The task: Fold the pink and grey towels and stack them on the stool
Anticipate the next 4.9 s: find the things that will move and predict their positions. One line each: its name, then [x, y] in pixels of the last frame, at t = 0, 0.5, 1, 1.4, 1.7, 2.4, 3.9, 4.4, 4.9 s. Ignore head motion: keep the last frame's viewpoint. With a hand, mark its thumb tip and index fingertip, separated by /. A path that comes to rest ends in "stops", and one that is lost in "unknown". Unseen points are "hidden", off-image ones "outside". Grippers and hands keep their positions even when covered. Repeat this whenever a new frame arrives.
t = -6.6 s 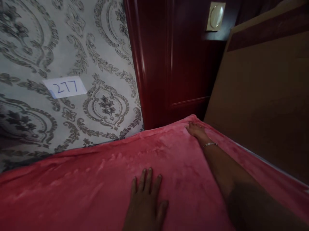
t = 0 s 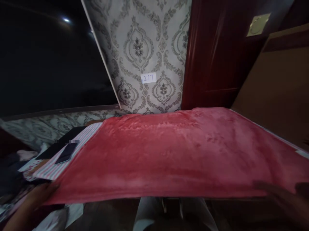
pink plush towel: hidden [171, 149] [165, 151] [167, 151] [164, 150] [166, 149] [178, 152] [177, 154] [172, 153]

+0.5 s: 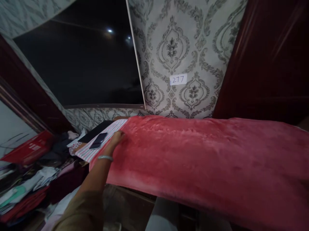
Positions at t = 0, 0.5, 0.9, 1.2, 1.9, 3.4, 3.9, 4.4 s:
pink plush towel: [198, 160] [189, 161] [191, 161] [187, 159] [191, 159] [210, 168] [205, 169] [201, 167]
left hand: [108, 143]/[105, 138] [147, 127]/[146, 128] [149, 128]/[149, 130] [147, 121]/[147, 122] [143, 118]/[143, 118] [138, 157]/[139, 156] [128, 144]/[126, 144] [100, 146]/[101, 151]

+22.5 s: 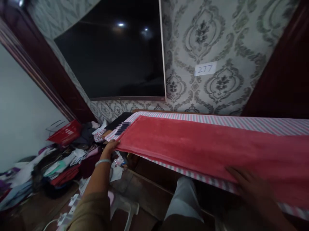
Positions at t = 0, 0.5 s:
pink plush towel: [208, 149] [197, 145]

